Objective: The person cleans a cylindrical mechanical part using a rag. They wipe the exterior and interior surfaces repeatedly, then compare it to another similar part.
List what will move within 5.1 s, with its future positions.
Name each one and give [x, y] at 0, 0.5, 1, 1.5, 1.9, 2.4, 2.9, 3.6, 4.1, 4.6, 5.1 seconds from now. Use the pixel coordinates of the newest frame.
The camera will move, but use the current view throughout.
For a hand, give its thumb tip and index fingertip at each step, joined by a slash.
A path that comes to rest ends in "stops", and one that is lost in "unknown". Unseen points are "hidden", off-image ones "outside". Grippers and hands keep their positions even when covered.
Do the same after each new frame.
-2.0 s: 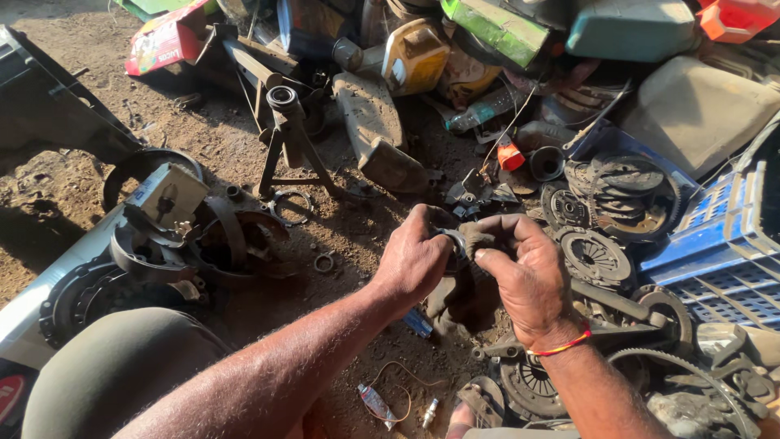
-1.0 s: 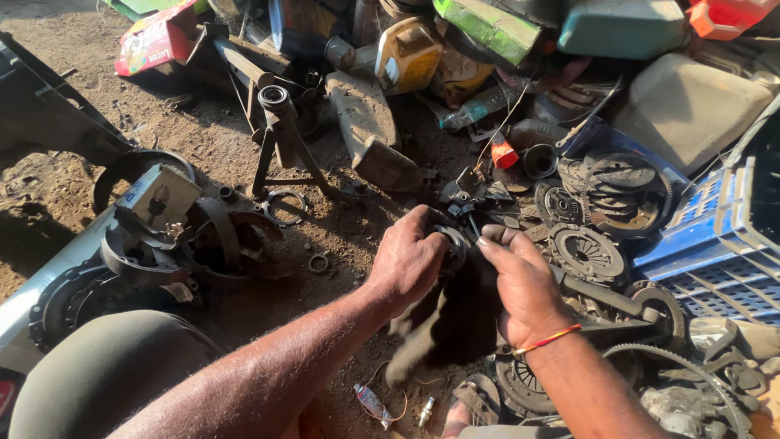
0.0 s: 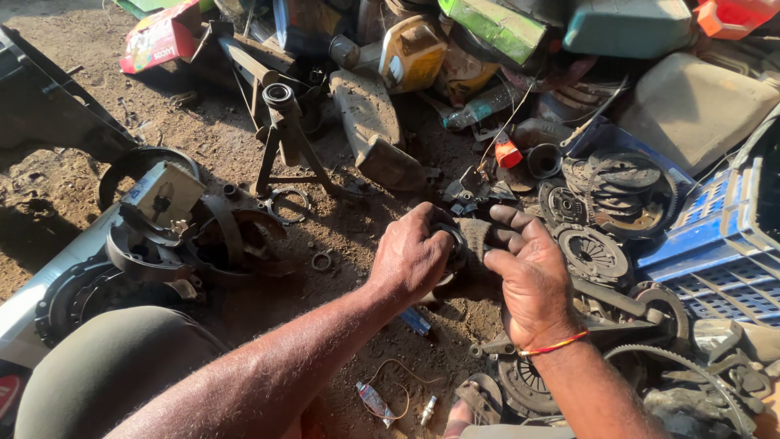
round metal release bearing: [450, 249] [452, 248] [458, 250] [460, 240] [470, 249] [463, 237] [500, 290] [463, 254] [462, 249] [463, 247] [462, 255]
dirty olive-brown rag: [474, 259] [472, 259] [463, 278] [489, 250] [479, 275] [472, 269] [500, 239] [513, 257] [508, 257] stops
left hand: [440, 236]/[433, 233] [449, 237]/[444, 230] [453, 248]/[449, 244] [465, 231]/[451, 208] [472, 231]/[470, 237] [463, 216]/[456, 240] [500, 258]/[502, 278] [450, 226]/[469, 228] [443, 232]/[463, 232] [441, 230]/[462, 232] [439, 233]/[459, 242]
right hand: [486, 258]/[492, 213] [478, 260]/[474, 222] [481, 256]/[479, 246] [490, 245]/[495, 229] [491, 252]/[493, 242] [495, 239]/[501, 229] [532, 223]/[531, 223] [546, 221]/[538, 204] [544, 224]/[535, 203] [537, 223]/[531, 205] [534, 225]/[527, 209]

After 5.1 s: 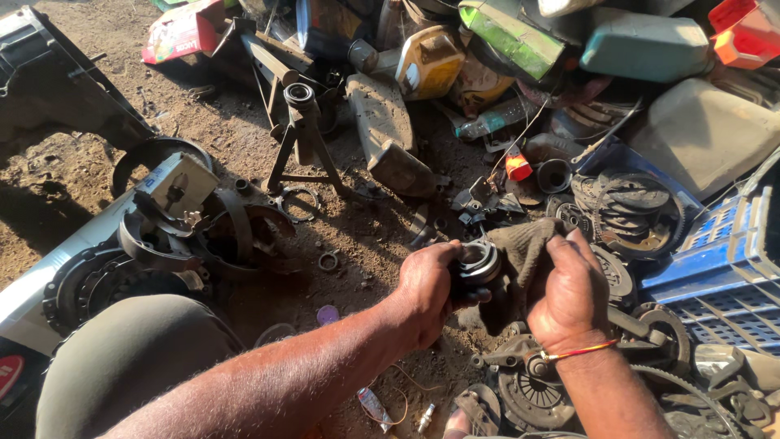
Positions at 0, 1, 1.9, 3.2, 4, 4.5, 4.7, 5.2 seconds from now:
round metal release bearing: [477, 263] [455, 227] [477, 236] [503, 234] [514, 236] [504, 240] [519, 234] [488, 245]
dirty olive-brown rag: [519, 266] [496, 254] [512, 253] [508, 271] [504, 283] [502, 282] [514, 283] [484, 280]
left hand: [455, 240]/[475, 250] [437, 207]/[442, 215] [461, 225]/[466, 233] [498, 233]/[502, 242] [514, 230]/[508, 248] [505, 248]/[499, 258] [526, 255]/[515, 236] [479, 223]/[483, 252]
right hand: [552, 238]/[545, 221] [534, 251]/[539, 231] [535, 240]/[542, 230] [524, 256]/[540, 241] [534, 255]/[544, 239] [525, 252]/[535, 241] [543, 249]/[557, 236] [495, 264]/[505, 253]

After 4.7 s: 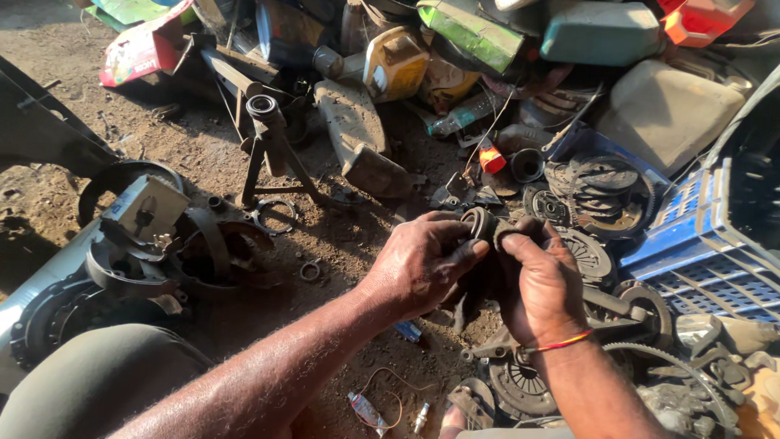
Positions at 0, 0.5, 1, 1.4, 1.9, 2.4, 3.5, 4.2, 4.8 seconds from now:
round metal release bearing: [479, 228] [452, 241] [479, 223] [452, 243] [480, 220] [471, 229] [483, 219] [480, 220] [443, 230]
dirty olive-brown rag: [484, 276] [451, 276] [488, 273] [449, 282] [483, 271] [473, 275] [486, 273] [484, 272] [486, 254]
left hand: [486, 248]/[477, 230] [441, 220]/[450, 248] [484, 240]/[473, 227] [447, 221]/[450, 253] [480, 226]/[469, 234] [467, 221]/[451, 251] [484, 232]/[470, 229] [478, 231]/[473, 229] [416, 210]/[439, 232]
right hand: [508, 239]/[520, 225] [461, 259]/[469, 247] [511, 240]/[516, 222] [468, 262]/[469, 247] [510, 238]/[515, 223] [489, 243]/[494, 227] [507, 239]/[517, 224] [508, 241]/[511, 227] [513, 243]/[511, 231]

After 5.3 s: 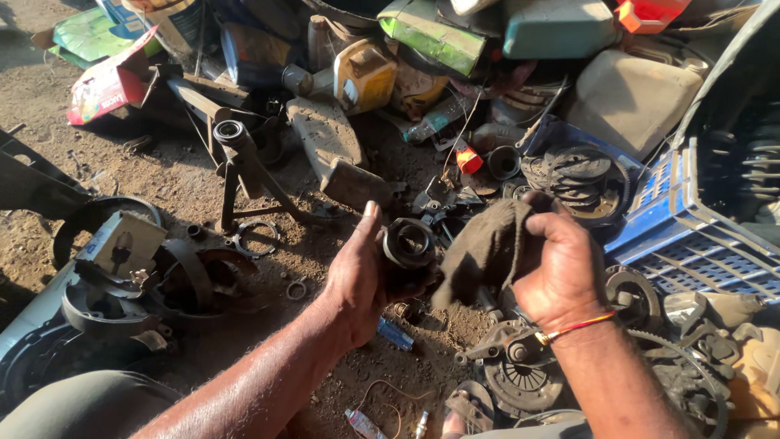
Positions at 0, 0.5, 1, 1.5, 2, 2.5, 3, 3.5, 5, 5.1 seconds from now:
round metal release bearing: [408, 245] [406, 249] [414, 259] [416, 273] [414, 273] [406, 247] [405, 232] [421, 248] [424, 239] [423, 241]
dirty olive-brown rag: [485, 250] [475, 253] [469, 257] [418, 247] [438, 289] [456, 264] [414, 270] [421, 282] [417, 280] [419, 291]
left hand: [366, 208]/[416, 227] [378, 213]/[411, 242] [390, 224]/[421, 251] [404, 246]/[422, 258] [417, 257]/[420, 281] [389, 244]/[407, 246] [395, 235]/[406, 225] [419, 267]/[423, 229] [438, 258]/[415, 196] [432, 262]/[421, 196]
right hand: [531, 223]/[529, 198] [512, 225]/[507, 203] [495, 230]/[493, 212] [431, 260]/[430, 246] [438, 273]/[441, 266] [483, 239]/[480, 227] [417, 290]/[412, 237] [420, 307]/[430, 206] [386, 352]/[387, 327] [424, 399]/[413, 361]

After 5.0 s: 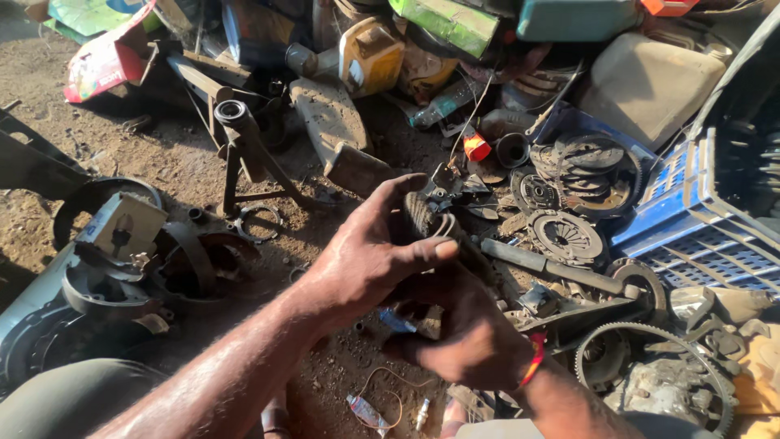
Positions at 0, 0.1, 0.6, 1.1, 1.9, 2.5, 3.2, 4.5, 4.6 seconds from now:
round metal release bearing: [436, 229] [435, 230] [445, 225] [441, 227] [444, 237] [426, 274] [459, 230] [423, 219] [421, 220]
dirty olive-brown rag: [427, 271] [430, 284] [471, 254] [427, 283] [423, 291] [334, 164] [437, 343] [416, 283] [415, 284]
left hand: [452, 249]/[427, 184] [446, 254]/[433, 183] [464, 240]/[432, 191] [447, 240]/[448, 196] [433, 213]/[437, 230] [301, 93]/[302, 109] [417, 200]/[467, 242] [382, 195]/[438, 217] [382, 196]/[434, 220]
right hand: [394, 344]/[395, 319] [434, 396]/[423, 356] [403, 326]/[398, 278] [465, 336]/[423, 306] [422, 265]/[454, 202] [399, 310]/[408, 286] [452, 267]/[479, 184] [463, 245]/[458, 215] [461, 244]/[456, 230]

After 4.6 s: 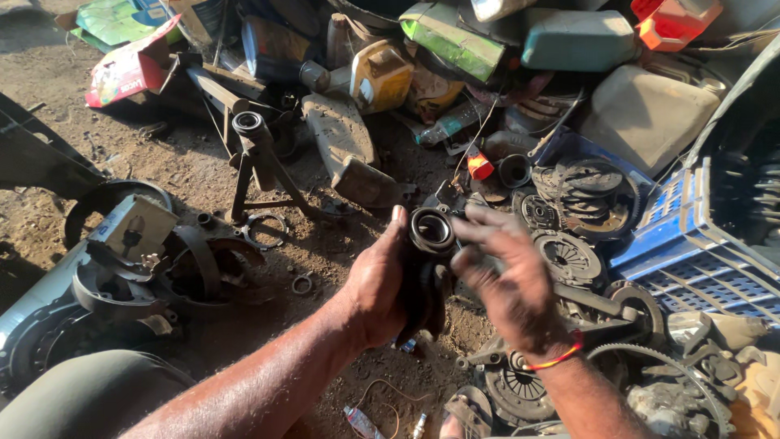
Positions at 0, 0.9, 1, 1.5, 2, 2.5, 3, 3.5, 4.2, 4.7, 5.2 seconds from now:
round metal release bearing: [431, 232] [451, 257] [451, 258] [462, 254] [456, 244] [449, 239] [450, 241] [482, 228] [488, 229] [479, 232] [454, 260]
dirty olive-brown rag: [423, 293] [425, 308] [426, 309] [432, 297] [427, 299] [423, 294] [419, 297] [413, 301] [423, 306] [410, 328] [410, 304]
left hand: [395, 207]/[443, 232] [433, 227]/[450, 262] [435, 230]/[455, 257] [453, 246]/[463, 261] [433, 229]/[452, 254] [424, 223]/[441, 254] [426, 226]/[442, 258] [444, 242]/[443, 251] [469, 264]/[460, 264] [459, 265]/[452, 270] [439, 233]/[440, 239]
right hand: [470, 255]/[465, 243] [466, 276]/[455, 229] [467, 272]/[459, 231] [475, 264]/[465, 228] [488, 257]/[466, 221] [504, 262]/[483, 259] [480, 274]/[467, 247] [501, 251]/[492, 208] [507, 251]/[492, 208] [487, 255]/[490, 211] [451, 290]/[450, 235]

